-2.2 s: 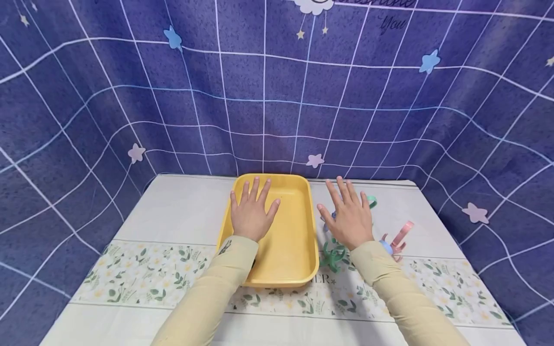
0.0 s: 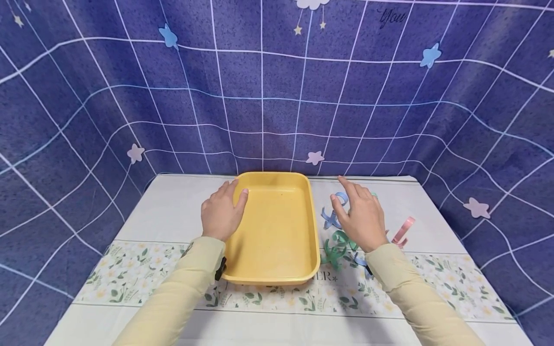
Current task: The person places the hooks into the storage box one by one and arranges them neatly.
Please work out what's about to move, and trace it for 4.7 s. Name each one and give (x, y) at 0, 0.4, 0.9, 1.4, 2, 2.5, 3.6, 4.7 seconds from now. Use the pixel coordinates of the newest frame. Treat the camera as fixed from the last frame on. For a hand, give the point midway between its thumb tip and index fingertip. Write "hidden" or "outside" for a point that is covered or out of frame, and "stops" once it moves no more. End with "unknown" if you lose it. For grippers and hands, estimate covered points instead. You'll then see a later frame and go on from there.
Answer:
left hand: (236, 185) (223, 186) (210, 195) (207, 203) (210, 213) (215, 221) (220, 227) (219, 228)
right hand: (330, 186) (334, 187) (343, 189) (355, 191) (375, 191) (393, 191) (414, 206) (399, 221)

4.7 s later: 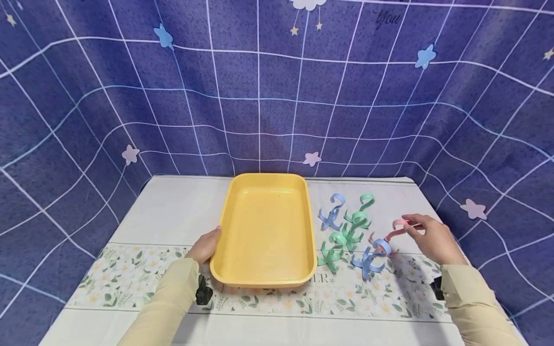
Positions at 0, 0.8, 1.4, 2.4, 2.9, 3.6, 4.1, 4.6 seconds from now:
pink plastic multi-prong hook: (387, 238) (385, 239) (390, 237) (392, 226) (392, 215) (381, 204) (371, 197) (357, 199)
right hand: (396, 222) (392, 224) (395, 219) (402, 204) (404, 192) (400, 177) (394, 170) (379, 165)

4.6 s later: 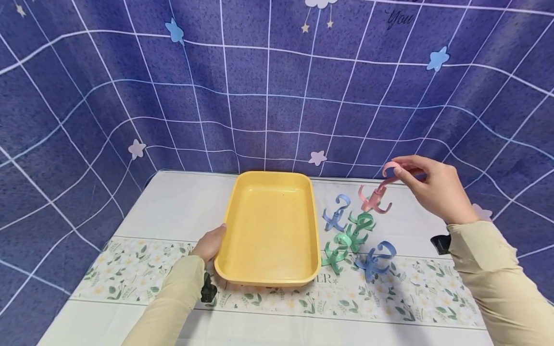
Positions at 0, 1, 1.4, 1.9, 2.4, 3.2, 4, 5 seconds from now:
pink plastic multi-prong hook: (378, 193) (353, 188) (342, 187) (328, 189) (316, 191) (293, 195) (272, 201) (257, 204)
right hand: (387, 166) (356, 161) (342, 161) (326, 164) (312, 168) (286, 174) (265, 182) (248, 187)

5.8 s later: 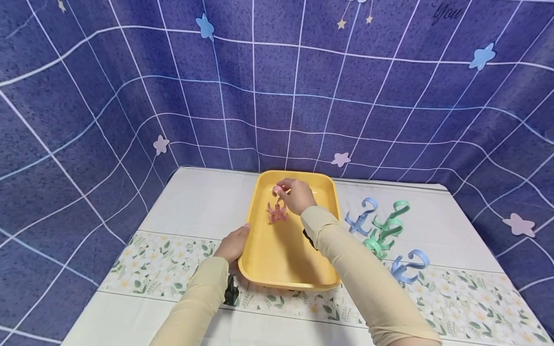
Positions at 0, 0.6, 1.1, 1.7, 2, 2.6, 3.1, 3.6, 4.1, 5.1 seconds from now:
right hand: (270, 189) (275, 188) (277, 185) (291, 176) (302, 173) (326, 172) (345, 172) (366, 177) (393, 186) (412, 223)

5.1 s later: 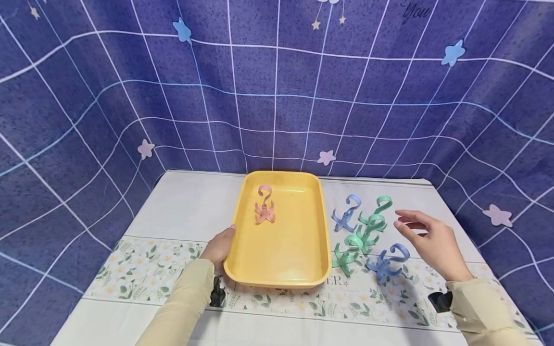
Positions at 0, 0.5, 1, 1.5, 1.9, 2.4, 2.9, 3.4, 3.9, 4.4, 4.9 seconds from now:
blue plastic multi-prong hook: (385, 263) (385, 263) (385, 263) (385, 262) (385, 261) (385, 262) (385, 263) (386, 262) (387, 255) (387, 247) (384, 239)
right hand: (390, 217) (392, 228) (386, 240) (388, 246) (390, 247) (393, 249) (393, 249) (395, 245) (397, 238) (399, 227) (398, 216)

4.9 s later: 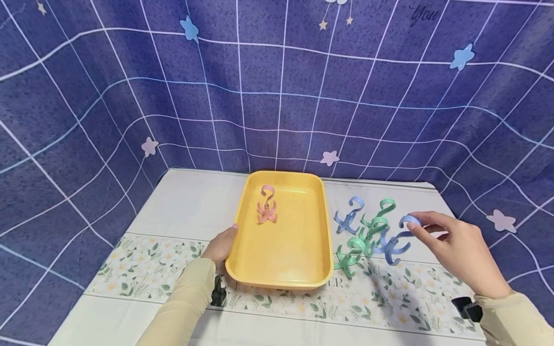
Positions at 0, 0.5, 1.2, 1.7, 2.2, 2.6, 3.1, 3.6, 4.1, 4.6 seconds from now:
blue plastic multi-prong hook: (393, 242) (386, 232) (372, 219) (356, 213) (347, 210) (340, 209) (332, 208) (324, 208) (319, 208) (313, 209)
right hand: (403, 219) (396, 208) (377, 193) (362, 189) (351, 185) (344, 183) (333, 182) (324, 184) (318, 185) (312, 186)

